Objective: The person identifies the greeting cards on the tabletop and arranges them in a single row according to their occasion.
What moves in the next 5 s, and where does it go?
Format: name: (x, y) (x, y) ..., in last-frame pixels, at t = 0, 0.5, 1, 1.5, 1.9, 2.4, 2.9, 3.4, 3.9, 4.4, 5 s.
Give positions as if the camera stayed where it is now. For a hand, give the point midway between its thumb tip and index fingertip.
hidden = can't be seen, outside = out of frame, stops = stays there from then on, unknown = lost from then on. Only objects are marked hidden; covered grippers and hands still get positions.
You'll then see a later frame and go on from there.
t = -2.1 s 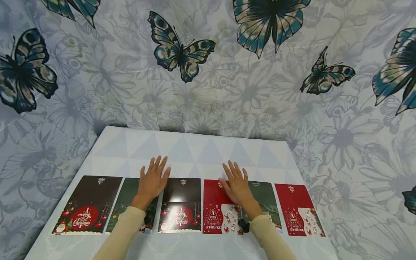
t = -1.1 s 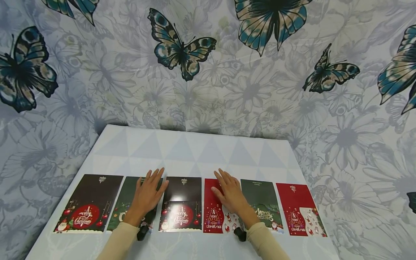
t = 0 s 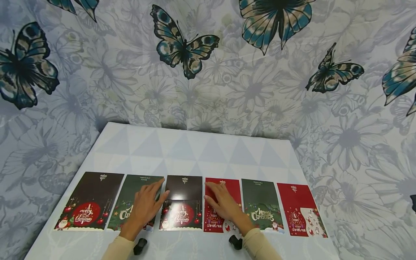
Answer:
dark brown Christmas card: (183, 201) (183, 201) (183, 201) (183, 201) (182, 201) (182, 197) (183, 190) (185, 187) (185, 184) (184, 179) (180, 172)
left hand: (164, 187) (165, 196) (166, 199) (165, 200) (164, 200) (164, 198) (162, 194) (163, 191) (165, 191) (166, 186) (160, 180)
right hand: (204, 192) (201, 201) (201, 203) (200, 204) (200, 204) (201, 201) (200, 199) (201, 194) (202, 192) (201, 188) (195, 181)

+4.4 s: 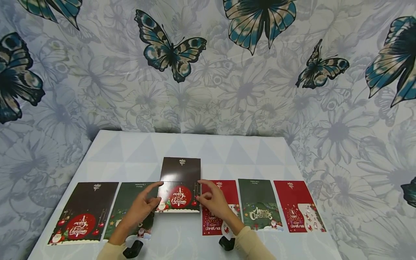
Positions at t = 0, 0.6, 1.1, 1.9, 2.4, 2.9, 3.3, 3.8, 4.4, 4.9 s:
dark brown Christmas card: (179, 183) (175, 176) (168, 172) (158, 167) (148, 161) (142, 160) (138, 159) (130, 159) (124, 155) (120, 155)
left hand: (162, 192) (155, 185) (149, 181) (137, 174) (127, 169) (123, 170) (119, 170) (111, 167) (100, 165) (98, 166)
right hand: (196, 191) (191, 185) (185, 181) (174, 175) (166, 173) (160, 169) (157, 170) (154, 169) (157, 170) (159, 171)

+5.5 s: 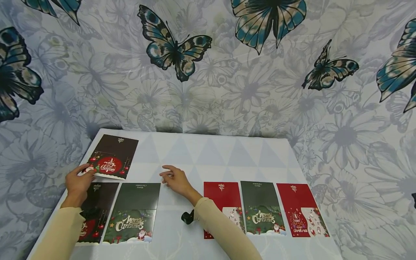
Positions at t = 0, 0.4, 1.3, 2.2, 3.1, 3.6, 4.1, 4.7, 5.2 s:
left hand: (86, 168) (85, 171) (81, 173) (77, 176) (65, 190) (65, 196) (61, 203) stops
right hand: (161, 172) (163, 174) (161, 175) (153, 180) (138, 188) (127, 199) (117, 209) (107, 214) (103, 219)

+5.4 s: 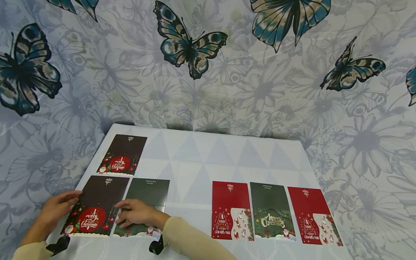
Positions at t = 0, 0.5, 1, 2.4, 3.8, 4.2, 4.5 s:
dark brown Christmas card: (97, 204) (98, 202) (100, 196) (119, 178) (138, 167) (146, 164) (150, 161)
left hand: (75, 197) (73, 197) (75, 193) (96, 180) (116, 173) (122, 171) (127, 170)
right hand: (114, 214) (114, 212) (119, 203) (138, 188) (155, 179) (161, 176) (165, 174)

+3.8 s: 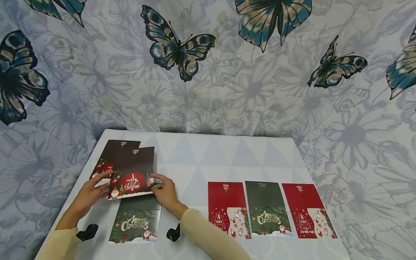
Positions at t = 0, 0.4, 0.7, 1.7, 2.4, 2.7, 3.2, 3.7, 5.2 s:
dark brown Christmas card: (132, 172) (140, 168) (144, 165) (154, 160) stops
left hand: (109, 179) (115, 177) (120, 176) (131, 174) (131, 176) (131, 174) (130, 175) (131, 175) (113, 196)
right hand: (150, 183) (155, 179) (159, 177) (169, 171) (169, 173) (168, 173) (168, 173) (169, 174) (162, 196)

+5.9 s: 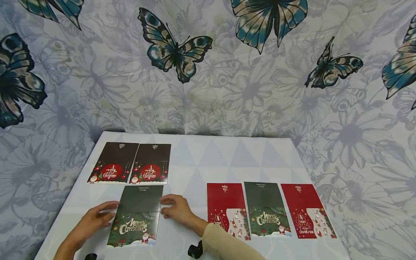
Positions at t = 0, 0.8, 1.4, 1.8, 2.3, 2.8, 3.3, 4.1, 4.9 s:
green Christmas card: (138, 213) (139, 213) (144, 205) (147, 199) (156, 189) (163, 182) (171, 175) (181, 167) (186, 163)
left hand: (115, 209) (115, 212) (121, 207) (126, 201) (134, 193) (143, 186) (149, 182) (161, 179) (167, 176)
right hand: (159, 208) (157, 210) (162, 205) (166, 197) (174, 189) (180, 183) (187, 176) (197, 171) (201, 166)

